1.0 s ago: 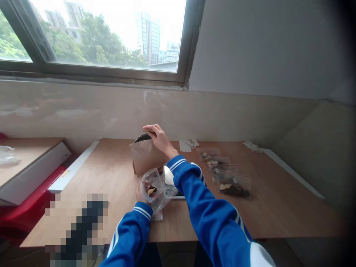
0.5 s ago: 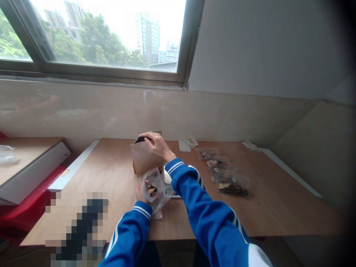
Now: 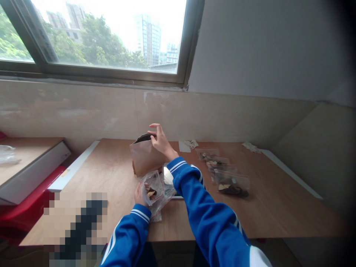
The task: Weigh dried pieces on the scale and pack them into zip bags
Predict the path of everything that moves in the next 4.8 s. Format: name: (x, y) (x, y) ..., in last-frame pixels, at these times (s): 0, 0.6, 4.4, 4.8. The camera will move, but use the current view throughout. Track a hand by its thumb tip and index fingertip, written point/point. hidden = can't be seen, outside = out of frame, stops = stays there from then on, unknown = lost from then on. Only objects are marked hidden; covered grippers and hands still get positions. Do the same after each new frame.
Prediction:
clear zip bag with red seal line: (153, 189) (153, 190) (157, 192) (166, 186)
left hand: (142, 181)/(147, 183) (142, 182)/(147, 185) (144, 180)/(150, 181) (151, 181)/(156, 182)
right hand: (152, 136)/(149, 126) (162, 170)/(158, 170) (164, 173)/(164, 174) (180, 170)/(178, 171)

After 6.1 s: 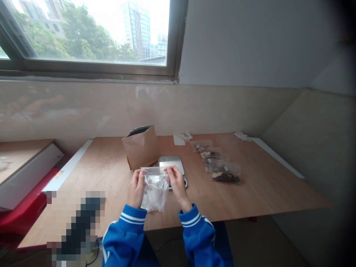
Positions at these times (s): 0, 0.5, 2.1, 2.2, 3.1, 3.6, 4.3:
clear zip bag with red seal line: (155, 188) (152, 186) (160, 188) (160, 187) (146, 183) (146, 185) (145, 188)
left hand: (143, 172)/(147, 173) (139, 174)/(142, 173) (154, 179)/(149, 172) (154, 178)/(148, 171) (136, 176)/(138, 177) (143, 182)/(134, 178) (140, 185)/(137, 180)
right hand: (170, 168)/(166, 172) (163, 207)/(162, 191) (160, 198)/(160, 200) (159, 199)/(160, 199) (152, 182)/(155, 183) (151, 187)/(150, 177) (156, 189)/(155, 177)

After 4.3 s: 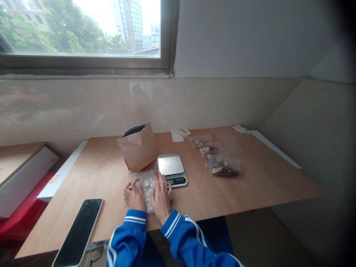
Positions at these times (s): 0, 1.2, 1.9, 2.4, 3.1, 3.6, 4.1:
clear zip bag for dark and tan slices: (225, 167) (217, 169) (215, 167) (197, 172) (156, 183) (160, 189) (164, 184)
bunch of long dark dried slices: (226, 173) (222, 176) (220, 171) (199, 183) hidden hidden hidden
handful of brown and tan dried pieces: (217, 171) hidden hidden (195, 168) hidden hidden hidden
left hand: (140, 185)/(136, 181) (161, 188)/(163, 183) (173, 195)/(176, 197) (174, 193)/(166, 174) unknown
right hand: (155, 189)/(155, 176) (206, 180)/(203, 177) (206, 179)/(205, 174) (203, 172)/(205, 161) (165, 185)/(167, 189) (160, 191)/(162, 198) (163, 190)/(164, 196)

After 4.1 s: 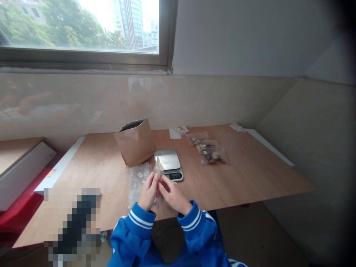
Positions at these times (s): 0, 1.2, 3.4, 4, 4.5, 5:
clear zip bag for dark and tan slices: (159, 177) (168, 176) hidden (147, 186) (141, 178) (138, 180)
bunch of long dark dried slices: hidden (170, 175) (153, 178) (147, 180) (149, 156) (132, 127)
handful of brown and tan dried pieces: hidden (169, 170) hidden (148, 190) (140, 182) (138, 186)
left hand: (160, 175)/(159, 183) (147, 175)/(151, 186) unknown
right hand: (158, 184)/(159, 190) (186, 168)/(182, 177) (148, 187)/(146, 168) (147, 182)/(142, 178) (147, 158)/(142, 152) (140, 126)/(134, 122)

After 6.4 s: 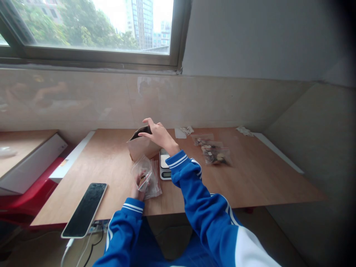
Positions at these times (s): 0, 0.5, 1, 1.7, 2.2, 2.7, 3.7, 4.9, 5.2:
clear zip bag for dark and tan slices: (143, 175) (142, 175) (146, 176) (150, 178) (151, 176) (151, 174) (147, 173) stops
handful of brown and tan dried pieces: (142, 179) (142, 180) (146, 176) (149, 176) (151, 176) (152, 172) (158, 170) (142, 125) (143, 129)
left hand: (140, 174)/(145, 171) (138, 175)/(144, 170) (142, 183)/(142, 174) (146, 180)/(144, 172) (144, 181)/(145, 173) (147, 181)/(145, 171) (147, 178)/(144, 176) (142, 176)/(143, 172) (142, 176)/(143, 172)
right hand: (140, 132)/(142, 124) (148, 131)/(145, 131) (148, 182)/(143, 178) unknown

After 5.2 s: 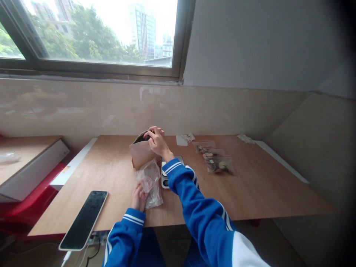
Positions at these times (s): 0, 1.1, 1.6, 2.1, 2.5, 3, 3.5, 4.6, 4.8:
clear zip bag for dark and tan slices: (149, 178) (177, 177) (167, 188) (158, 190) (153, 186) (160, 163) (161, 166) (147, 184) (147, 184)
left hand: (144, 184)/(145, 179) (155, 186)/(154, 183) (159, 174)/(158, 175) (146, 170)/(146, 174) (139, 170)/(140, 174) (148, 175)/(148, 176) (154, 186)/(152, 181) (137, 193)/(136, 187) (135, 195)/(131, 190)
right hand: (151, 139)/(145, 137) (193, 160)/(191, 165) (178, 165)/(175, 170) (172, 168)/(169, 173) (170, 173)/(165, 171) (168, 174)/(168, 170) (171, 177)/(170, 172) (206, 177)/(204, 168) (207, 178)/(205, 170)

